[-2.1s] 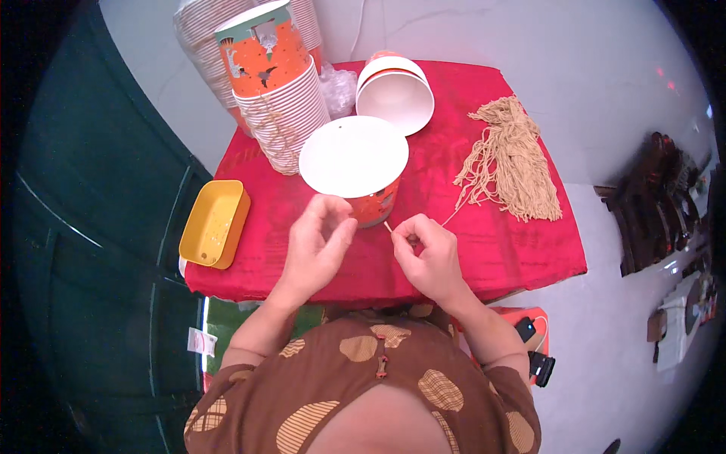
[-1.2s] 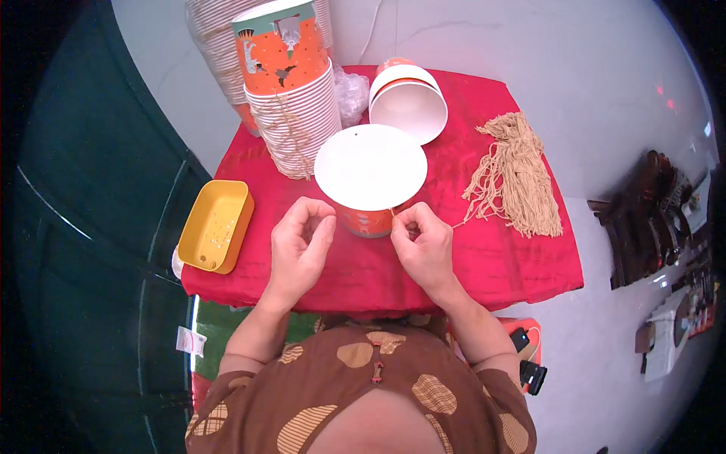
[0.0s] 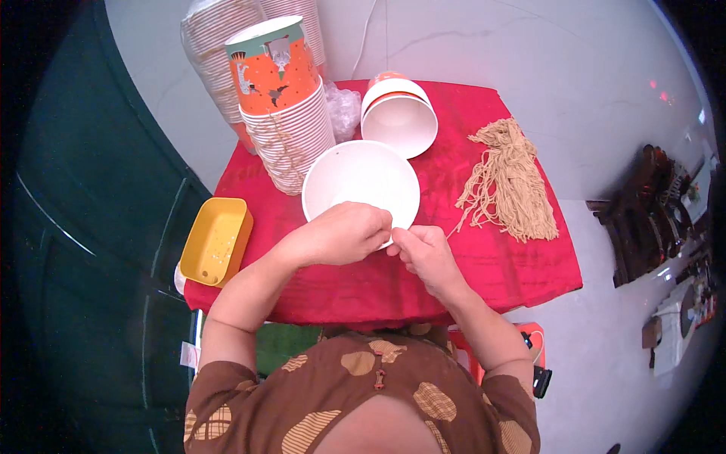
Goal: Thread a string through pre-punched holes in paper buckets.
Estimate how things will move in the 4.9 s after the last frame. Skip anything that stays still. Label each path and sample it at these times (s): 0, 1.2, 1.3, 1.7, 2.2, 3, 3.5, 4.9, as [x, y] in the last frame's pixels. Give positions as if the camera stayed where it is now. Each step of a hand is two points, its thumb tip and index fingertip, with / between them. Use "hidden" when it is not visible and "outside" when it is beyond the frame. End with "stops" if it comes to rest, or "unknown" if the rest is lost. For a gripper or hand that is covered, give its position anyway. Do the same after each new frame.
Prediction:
orange printed paper bucket: [361, 193] [360, 179] [359, 180] [360, 178] stops
tan string: [447, 237] hidden hidden [394, 216] [399, 220] [399, 275] stops
left hand: [386, 236]/[378, 236] [384, 214]/[380, 216] [386, 213]/[382, 215] [386, 209]/[384, 217] [388, 218]/[389, 216] stops
right hand: [395, 228]/[391, 251] [400, 202]/[411, 208] [399, 204]/[410, 210] [400, 205]/[411, 211] [407, 224]/[407, 224] [403, 215]/[403, 214] [400, 212]/[398, 204] [400, 210]/[398, 207]

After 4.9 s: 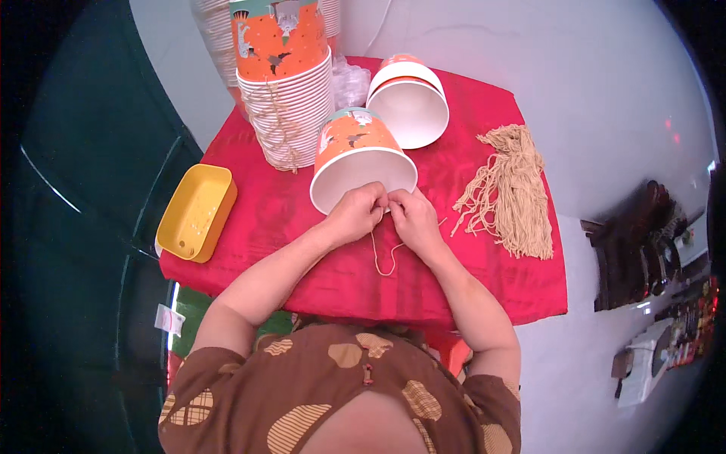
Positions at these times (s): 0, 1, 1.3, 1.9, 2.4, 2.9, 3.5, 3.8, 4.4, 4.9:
left hand: [381, 208]/[380, 204] [373, 205]/[372, 197] [378, 206]/[373, 199] [377, 207]/[373, 203] [369, 204]/[370, 203] [364, 199]/[365, 198] [371, 202]/[371, 202] [380, 205]/[372, 207] [386, 208]/[383, 210] [390, 211]/[386, 212]
right hand: [393, 202]/[392, 199] [390, 201]/[386, 195] [392, 203]/[384, 193] [390, 209]/[388, 203] [390, 217]/[390, 212] [396, 221]/[396, 221] [398, 215]/[401, 215] [406, 209]/[406, 208] [407, 211]/[405, 212] [401, 214]/[402, 216]

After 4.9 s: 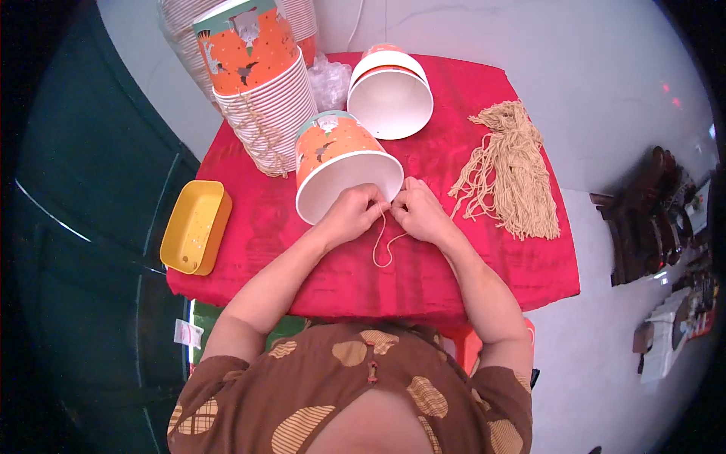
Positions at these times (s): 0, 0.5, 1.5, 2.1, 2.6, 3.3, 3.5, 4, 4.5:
orange printed paper bucket: [345, 166] [345, 165] [343, 164] [346, 162] [340, 162] [343, 162] [344, 162] [343, 163] [328, 168]
tan string: [383, 266] [383, 265] [385, 264] [387, 263] [388, 263] [388, 264] [389, 263] [387, 263] [369, 260]
left hand: [383, 205]/[380, 207] [385, 212]/[383, 204] [378, 200]/[376, 203] [377, 191]/[379, 200] [372, 199]/[373, 195] [374, 208]/[371, 206] [373, 206]/[371, 205] [370, 204]/[367, 205] [358, 203]/[354, 200]
right hand: [396, 207]/[397, 209] [396, 206]/[400, 210] [392, 203]/[393, 201] [385, 202]/[389, 201] [388, 201]/[390, 200] [385, 201]/[389, 197] [385, 202]/[387, 198] [380, 205]/[382, 202] [369, 203]/[375, 203]

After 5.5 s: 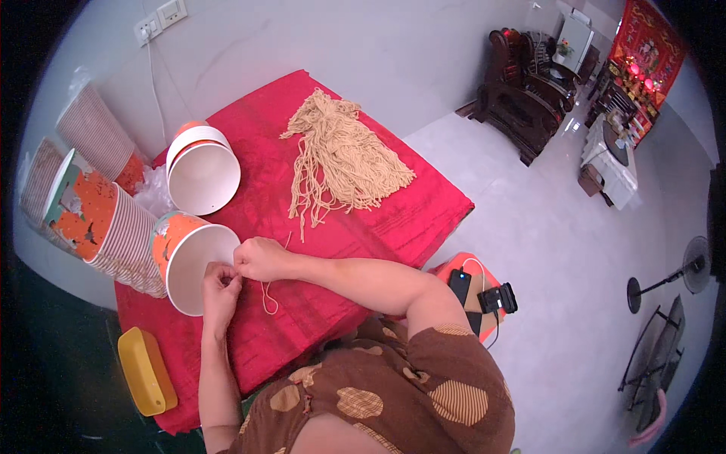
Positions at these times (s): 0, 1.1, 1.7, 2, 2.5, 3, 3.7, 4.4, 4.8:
tan string: [271, 311] [262, 309] [255, 306] [252, 305] [248, 301] [254, 304] [262, 305] [271, 306] [279, 304]
left hand: [236, 277]/[233, 278] [233, 273]/[230, 270] [230, 274]/[224, 273] [228, 273]/[222, 272] [224, 269]/[222, 273] [219, 270]/[218, 276] [229, 279]/[227, 283] [238, 273]/[240, 280] [234, 266]/[237, 270]
right hand: [242, 268]/[242, 266] [237, 267]/[239, 268] [235, 268]/[238, 267] [232, 270]/[236, 267] [229, 269]/[232, 262] [239, 270]/[240, 266] [243, 262]/[251, 260] [246, 266]/[249, 265] [258, 256]/[258, 259]

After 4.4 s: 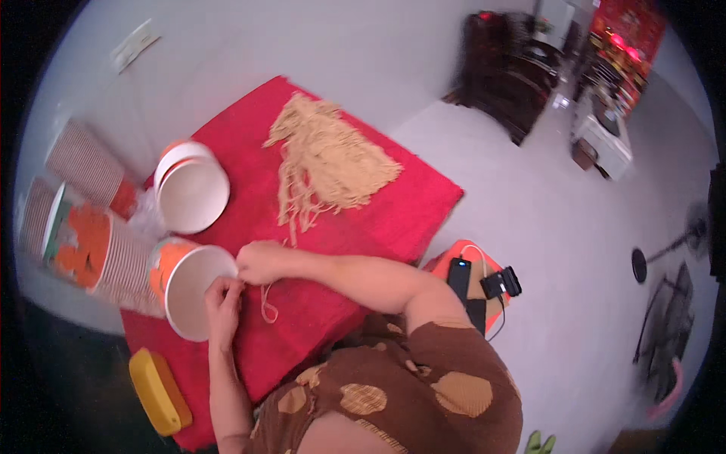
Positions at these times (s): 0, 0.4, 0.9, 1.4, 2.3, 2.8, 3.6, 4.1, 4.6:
tan string: [270, 317] [277, 314] [281, 309] [286, 310] stops
left hand: [233, 289]/[236, 295] [228, 282]/[232, 285] [242, 286]/[240, 283] [242, 286]/[239, 285] [240, 286]/[237, 284] [238, 284]/[234, 283] [235, 280]/[232, 281] [232, 277]/[232, 278] [232, 283]/[232, 274]
right hand: [240, 280]/[244, 278] [250, 268]/[251, 272] [258, 279]/[265, 282] [244, 274]/[249, 272] [241, 280]/[238, 274] stops

